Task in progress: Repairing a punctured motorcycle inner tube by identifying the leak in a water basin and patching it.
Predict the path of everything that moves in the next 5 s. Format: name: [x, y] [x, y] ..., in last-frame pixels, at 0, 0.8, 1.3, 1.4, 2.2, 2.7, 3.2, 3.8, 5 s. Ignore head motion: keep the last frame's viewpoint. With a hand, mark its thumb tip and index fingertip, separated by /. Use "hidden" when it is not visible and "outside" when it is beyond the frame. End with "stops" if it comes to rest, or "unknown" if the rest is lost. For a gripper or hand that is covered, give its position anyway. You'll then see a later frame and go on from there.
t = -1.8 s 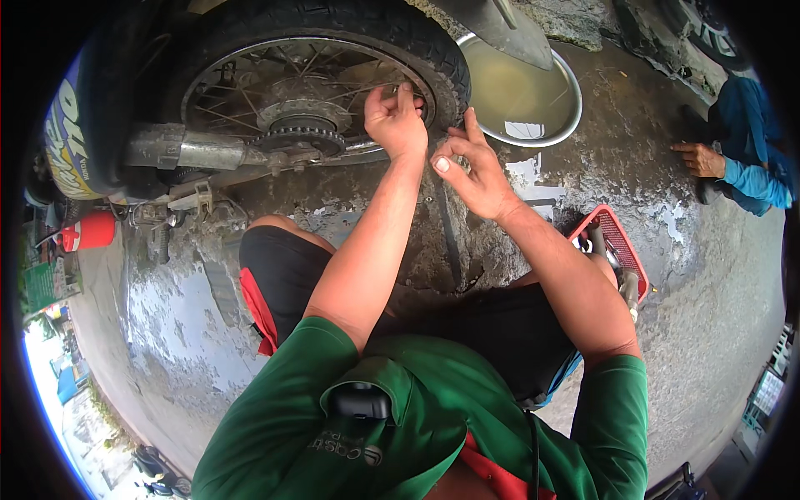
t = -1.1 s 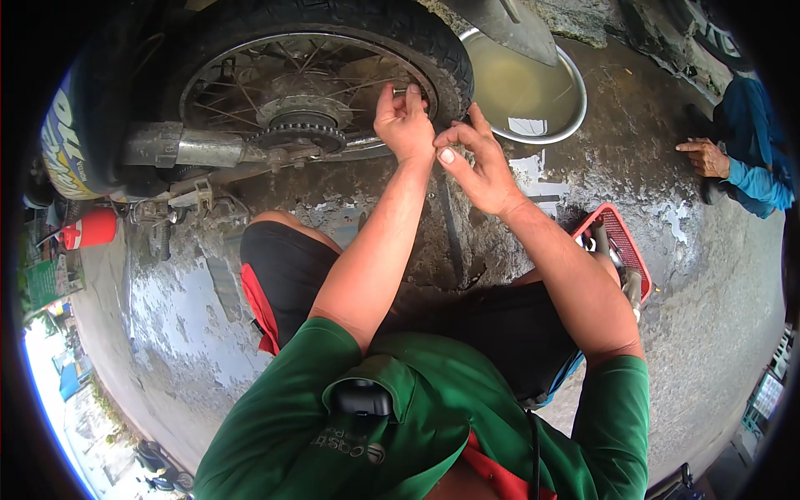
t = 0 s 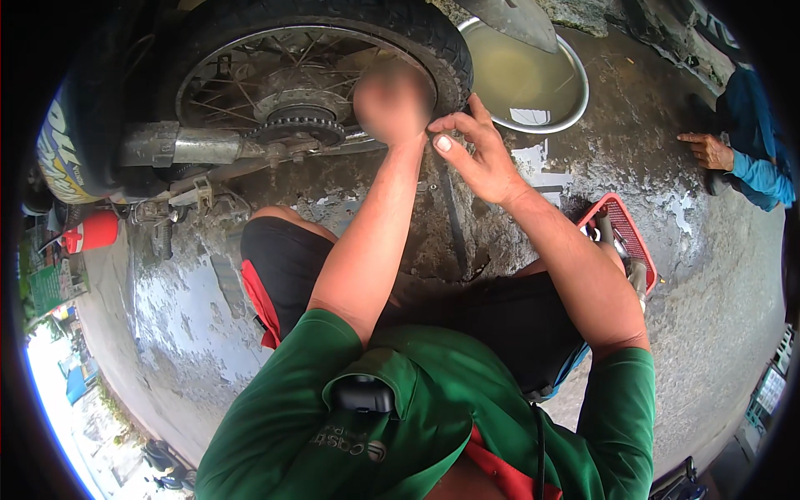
small metal valve nut: hidden [417, 93] [418, 123] [433, 156] hidden hidden hidden hidden hidden
left hand: [402, 69]/[399, 79] [410, 84]/[415, 85] [409, 111]/[415, 113] [431, 147]/[437, 151] [428, 105]/[414, 84] [321, 25]/[309, 29] [336, 11]/[283, 27] [339, 64]/outside [362, 39]/outside
right hand: [435, 146]/[437, 130] [435, 133]/[436, 130] [472, 144]/[488, 139] [484, 143]/[500, 144] [474, 71]/[488, 58] [393, 50]/outside [401, 47]/[445, 7] [410, 59]/[455, 15] [384, 59]/outside

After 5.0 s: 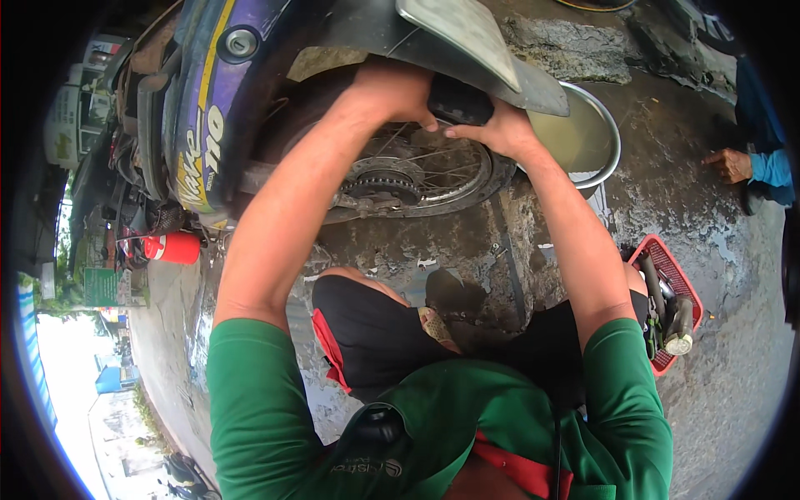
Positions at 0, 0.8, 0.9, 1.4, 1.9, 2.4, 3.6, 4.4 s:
spoked motorcycle wheel with black tire: [381, 152] [389, 148] [386, 151] [383, 153] [386, 149] [383, 146] [393, 149] [399, 158]
left hand: [431, 118]/[433, 63] [405, 117]/[378, 66] [401, 118]/[374, 70] [428, 112]/[405, 54] [374, 113]/[349, 59] [402, 109]/[380, 57] [413, 99]/[399, 42] [400, 99]/[391, 43]
right hand: [449, 134]/[480, 78] [442, 126]/[469, 77] [443, 127]/[466, 84] [460, 132]/[486, 85] [453, 126]/[482, 76] [441, 120]/[467, 78] [442, 103]/[471, 50] [506, 130]/[516, 132]

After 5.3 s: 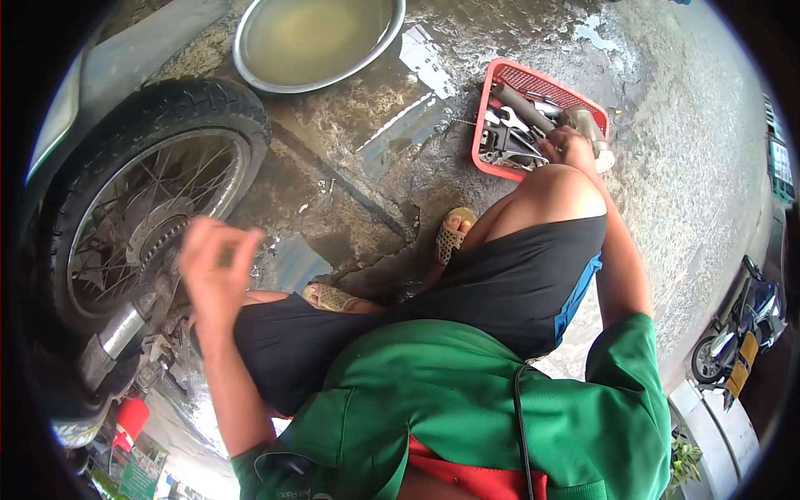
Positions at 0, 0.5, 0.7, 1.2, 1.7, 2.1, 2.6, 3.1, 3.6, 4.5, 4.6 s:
steel tire lever with dark red-marked handle: hidden hidden hidden hidden hidden [596, 124] [360, 146] [275, 252] [292, 248] [319, 229] [318, 231]
steel tire lever with red and black handle: hidden hidden hidden hidden hidden hidden hidden hidden [610, 129] [546, 154] [554, 157]
grey-brown cylindrical rod: [522, 109] [522, 109] [520, 107] [551, 104] [556, 121] stops
left hand: [254, 236]/[241, 236] [282, 265]/[272, 248] [275, 266]/[266, 250] [274, 264]/[264, 247] [278, 266]/[268, 247] [343, 207]/[334, 177] [376, 148]/[370, 152] [268, 233]/[282, 224] [287, 227]/[300, 222] [310, 210]/[325, 224] [309, 213]/[323, 228]
right hand: [546, 141]/[552, 136] [538, 112]/[551, 94] [513, 123]/[522, 96] [543, 104]/[554, 96] [506, 136]/[511, 131] [605, 103]/[600, 101] [503, 91]/[503, 90] [494, 104]/[494, 92] [637, 119]/[648, 115] [546, 163]/[550, 166] [545, 171]/[549, 171]

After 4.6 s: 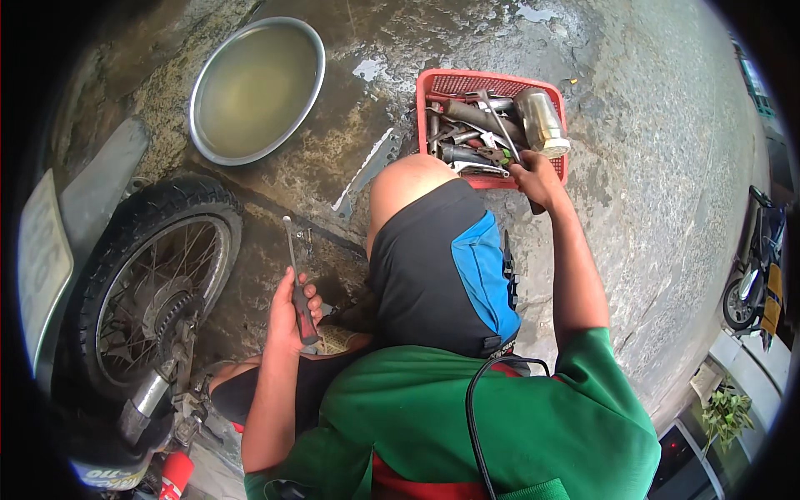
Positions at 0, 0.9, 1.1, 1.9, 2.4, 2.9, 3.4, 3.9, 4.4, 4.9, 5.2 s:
steel tire lever with dark red-marked handle: [298, 282] [293, 285] [293, 279] [284, 279] [290, 266] [323, 260] [262, 284] stops
steel tire lever with red and black handle: [512, 150] [501, 209] [519, 184] [544, 167] [509, 143] [429, 93] [277, 196] [179, 241] [158, 249] [167, 249] [163, 227]
grey-brown cylindrical rod: [481, 119] [481, 119] [481, 119] [512, 175] [495, 154] hidden hidden hidden hidden hidden hidden
left hand: [288, 268]/[303, 278] [283, 267]/[299, 276] [282, 265]/[299, 273] [274, 264]/[291, 271] [286, 256]/[296, 271] [321, 242]/[326, 245] [260, 205]/[220, 227] [140, 234]/[132, 242] [155, 211]/[148, 202] [167, 206]/[166, 194] [181, 194]/[177, 197]
right hand: [506, 167]/[513, 166] [501, 241]/[502, 216] [525, 221]/[528, 192] [542, 176]/[531, 167] [512, 160]/[515, 152] [425, 110]/[417, 89] [325, 186]/[313, 168] [237, 254]/[218, 223] [203, 272]/[202, 237] [212, 278]/[210, 234] [176, 229]/[180, 184]

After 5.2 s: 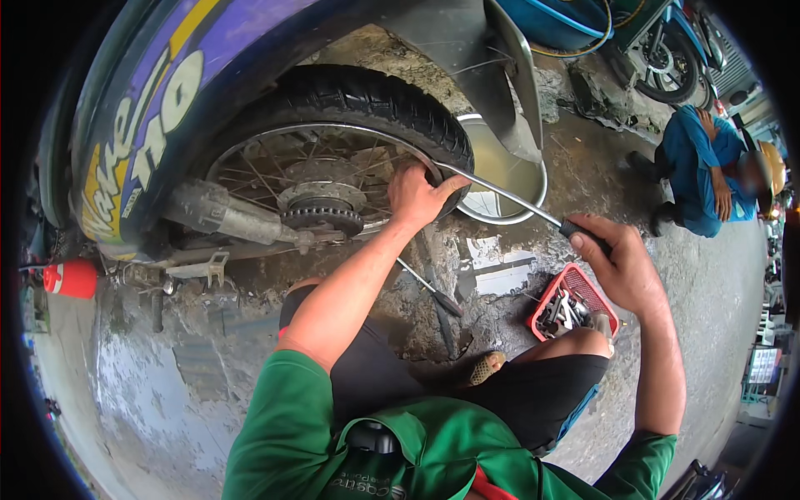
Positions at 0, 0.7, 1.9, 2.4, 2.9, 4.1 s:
steel tire lever with dark red-marked handle: [429, 286] [429, 286] [429, 286] [429, 286] [429, 286] [445, 262]
steel tire lever with red and black handle: [531, 207] [535, 170] [496, 234] [439, 241] [426, 254] [400, 253]
left hand: [470, 181]/[438, 168] [468, 180]/[438, 162] [450, 177]/[431, 172] [458, 176]/[447, 165] [419, 152]/[437, 154] [403, 246]/[456, 211]
right hand: [579, 237]/[578, 221] [577, 179]/[572, 176] [537, 274]/[534, 255] [435, 300]/[431, 282] [413, 298]/[422, 270] [482, 282]/[481, 263]

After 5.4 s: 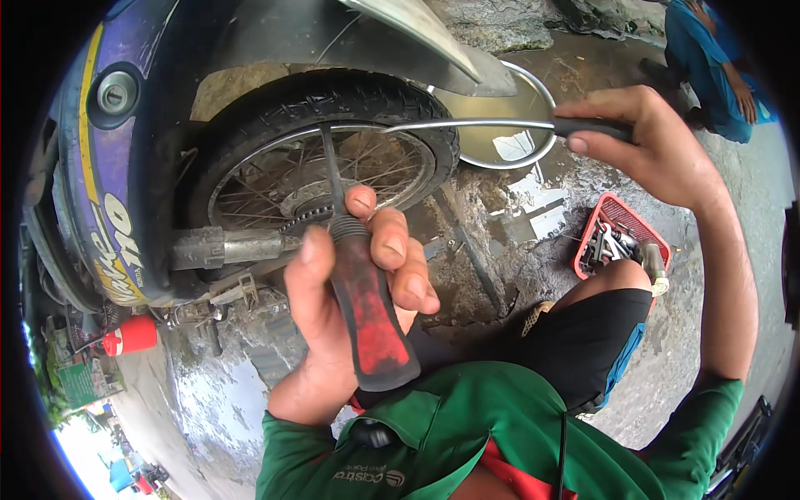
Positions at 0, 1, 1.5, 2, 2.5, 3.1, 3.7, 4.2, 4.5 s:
steel tire lever with dark red-marked handle: [512, 124] [513, 135] [506, 99] [476, 179] [477, 192] [437, 206] [445, 171] [479, 142] [432, 207]
steel tire lever with red and black handle: [348, 231] [415, 213] [415, 213] [415, 213] [396, 207] [235, 261] [220, 285] [209, 282] [200, 272]
left hand: [283, 230]/[364, 194] [445, 137]/[401, 115] [446, 133]/[405, 119] [440, 129]/[395, 113] [376, 182]/[416, 175] [263, 274]/[298, 218] [243, 304]/[254, 224] [225, 324]/[234, 236] [221, 320]/[243, 224]
right hand: [576, 144]/[569, 117] [571, 155]/[567, 135] [554, 95]/[556, 83] [503, 227]/[496, 222] [505, 223]/[490, 211] [453, 270]/[452, 233] [487, 226]/[480, 185] [543, 192]/[513, 157] [444, 270]/[444, 241]

